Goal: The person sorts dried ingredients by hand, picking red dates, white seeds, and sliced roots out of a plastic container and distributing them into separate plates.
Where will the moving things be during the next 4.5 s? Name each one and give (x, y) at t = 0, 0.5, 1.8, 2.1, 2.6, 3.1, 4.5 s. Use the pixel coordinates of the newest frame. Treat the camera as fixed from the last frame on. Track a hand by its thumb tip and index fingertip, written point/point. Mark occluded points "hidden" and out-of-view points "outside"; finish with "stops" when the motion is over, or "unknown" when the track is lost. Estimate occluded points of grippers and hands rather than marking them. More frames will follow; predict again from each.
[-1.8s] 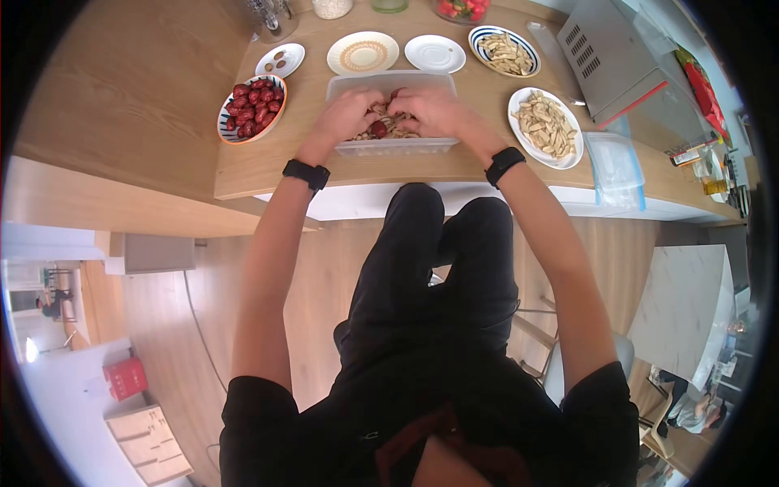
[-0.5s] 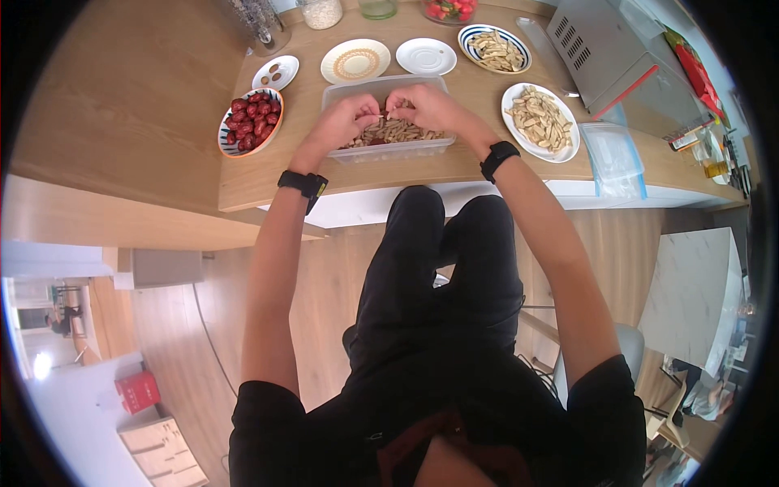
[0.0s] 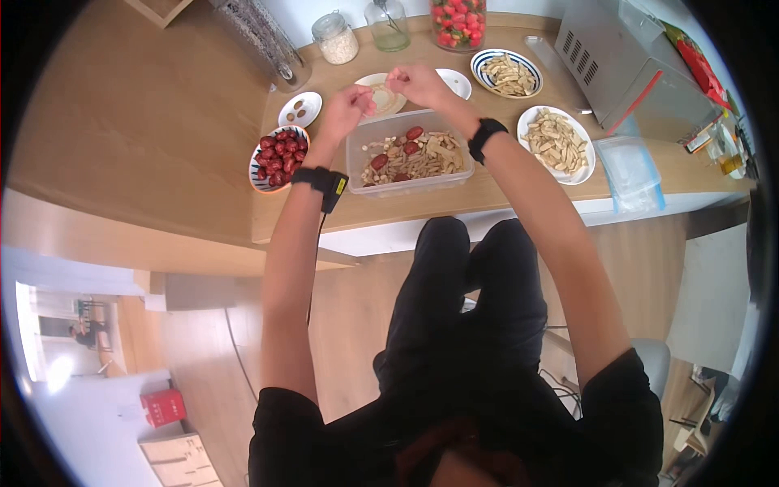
left hand: (370, 94)/(374, 93) (395, 134)/(398, 129) (403, 147)/(404, 144) (363, 87)/(363, 86) (409, 154)/(406, 152) (409, 163)/(407, 158) (403, 160)/(408, 155)
right hand: (387, 86)/(387, 85) (419, 116)/(413, 115) (423, 132)/(420, 132) (425, 133)/(420, 133) (422, 136)/(419, 136) (422, 133)/(422, 134) (387, 96)/(387, 96)

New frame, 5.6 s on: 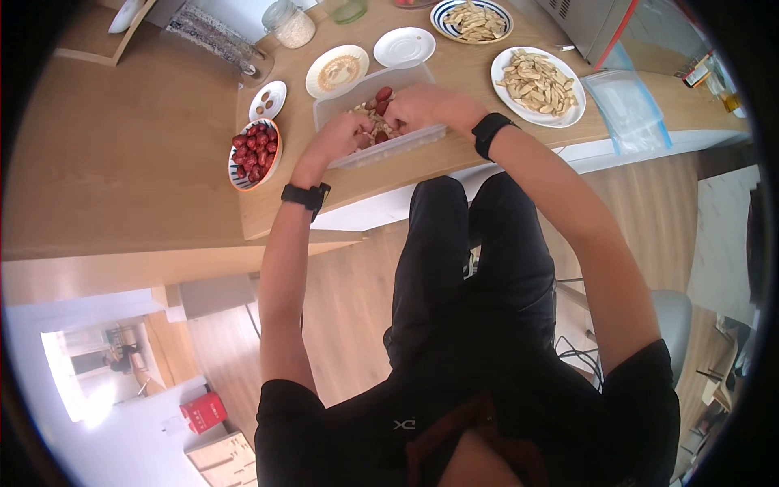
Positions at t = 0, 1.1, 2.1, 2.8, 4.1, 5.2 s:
left hand: (367, 138)/(368, 133) (363, 138)/(368, 129) (327, 91)/(336, 91) (319, 63)/(322, 53) (364, 127)/(366, 122) (382, 36)/(382, 34)
right hand: (406, 130)/(404, 127) (396, 118)/(390, 113) (345, 49)/(339, 43) (389, 90)/(381, 89) (397, 30)/(395, 24) (400, 120)/(396, 118)

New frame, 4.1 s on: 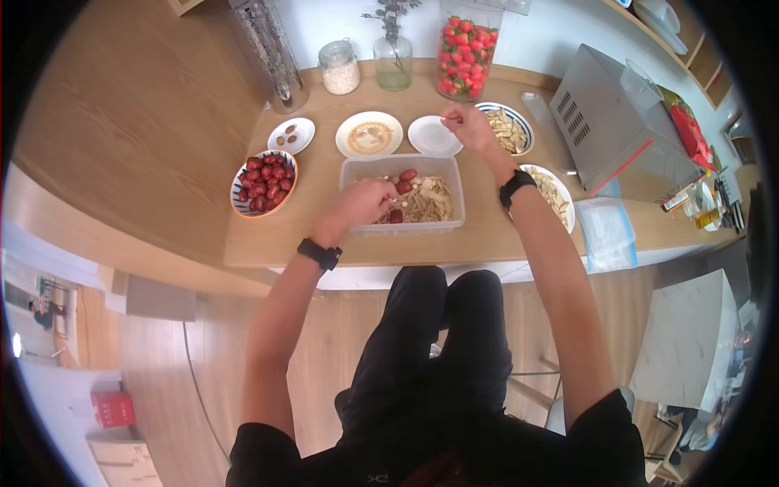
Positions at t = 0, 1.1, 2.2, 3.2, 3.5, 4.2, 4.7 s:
red date: (368, 192) (368, 192) (368, 192) (368, 192) (368, 192) (376, 177) (253, 195)
left hand: (386, 201)/(389, 196) (427, 121)/(427, 119) (393, 200)/(396, 194) (434, 117)/(428, 118) (424, 131)/(425, 129) (374, 180)/(377, 172) (259, 194)/(249, 182)
right hand: (443, 121)/(442, 114) (419, 205)/(416, 202) (435, 129)/(434, 123) (433, 168)/(425, 152) stops

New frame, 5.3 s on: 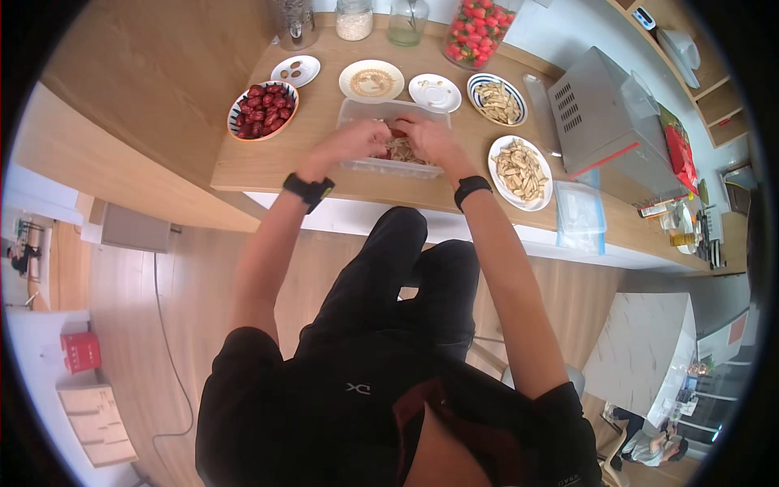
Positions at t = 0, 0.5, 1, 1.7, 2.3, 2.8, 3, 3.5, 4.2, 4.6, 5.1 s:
red date: (383, 155) (379, 124) (260, 90) hidden hidden hidden hidden hidden hidden hidden hidden
red date: (398, 136) (396, 139) (396, 139) (397, 138) (396, 139) (400, 136) (374, 110) (261, 90) hidden hidden hidden
small brown dried fruit piece: hidden hidden hidden (370, 118) (318, 65) (311, 71) stops
left hand: (381, 138)/(386, 127) (377, 139)/(386, 128) (265, 115)/(264, 99) (372, 122)/(380, 113) (338, 60)/(341, 48) (398, 141)/(403, 130) (377, 116)/(381, 105) (268, 108)/(265, 92) (389, 132)/(400, 128) (383, 100)/(387, 95) (301, 62)/(298, 59)
right hand: (410, 138)/(397, 127) (406, 143)/(406, 134) (408, 138)/(401, 128) (407, 143)/(401, 135) (410, 142)/(401, 130) (410, 135)/(407, 128) (409, 136)/(406, 129) (411, 146)/(402, 135) (415, 147)/(407, 141) stops

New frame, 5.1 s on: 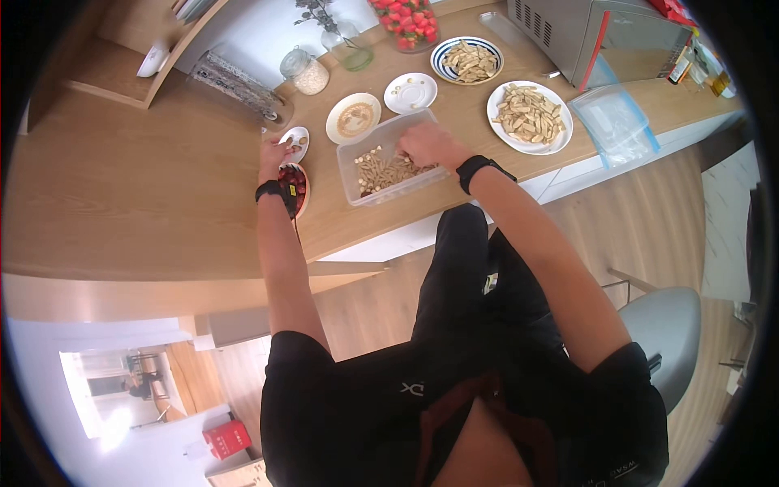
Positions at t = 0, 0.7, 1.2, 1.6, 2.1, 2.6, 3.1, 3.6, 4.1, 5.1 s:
red date: hidden (385, 144) (270, 183) hidden hidden hidden hidden hidden hidden hidden
pale root slice: hidden hidden hidden hidden hidden hidden hidden (389, 154) (340, 113) hidden
left hand: (289, 140)/(285, 137) (392, 141)/(393, 135) (281, 195)/(277, 187) (300, 182)/(293, 166) (384, 181)/(388, 167) (391, 167)/(395, 163) (388, 158)/(389, 153) (385, 154)/(385, 152) (341, 114)/(337, 109) (383, 161)/(386, 156)
right hand: (416, 160)/(412, 154) (396, 154)/(381, 127) (404, 155)/(399, 143) (413, 162)/(409, 152) (413, 171)/(395, 169) (411, 157)/(404, 158) (397, 149)/(391, 146) (396, 159)/(394, 151) (404, 163)/(400, 159) (399, 152)/(393, 150)

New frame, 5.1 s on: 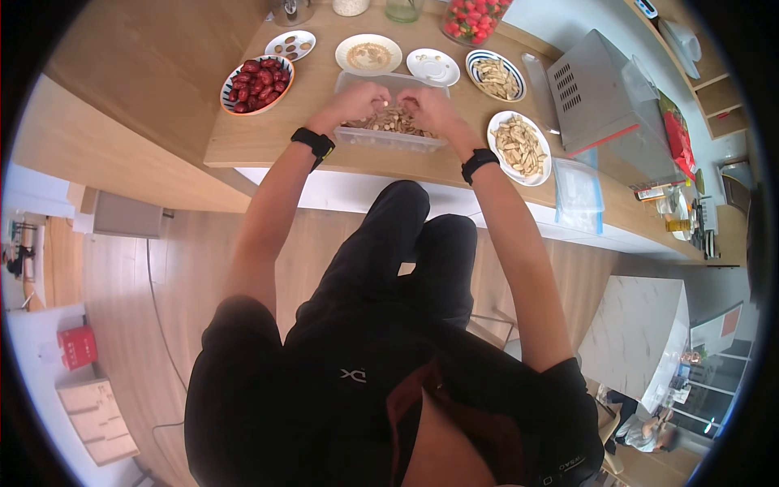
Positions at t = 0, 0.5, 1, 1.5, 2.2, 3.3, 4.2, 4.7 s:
red date: hidden hidden (348, 124) (348, 124) (339, 79) hidden hidden hidden
white seed: (385, 103) (386, 99) (425, 54) hidden hidden hidden hidden hidden
left hand: (382, 105)/(387, 102) (385, 101)/(386, 97) (427, 55)/(421, 53) (387, 87)/(389, 79) (341, 88)/(346, 79) (369, 123)/(371, 117) (374, 119)/(375, 118) (388, 94)/(386, 92)
right hand: (404, 106)/(399, 101) (405, 105)/(400, 102) (400, 116)/(399, 113) (400, 118)/(398, 115) (398, 118)/(399, 114) (397, 128)/(388, 119) (438, 59)/(441, 52) (429, 76)/(427, 71)

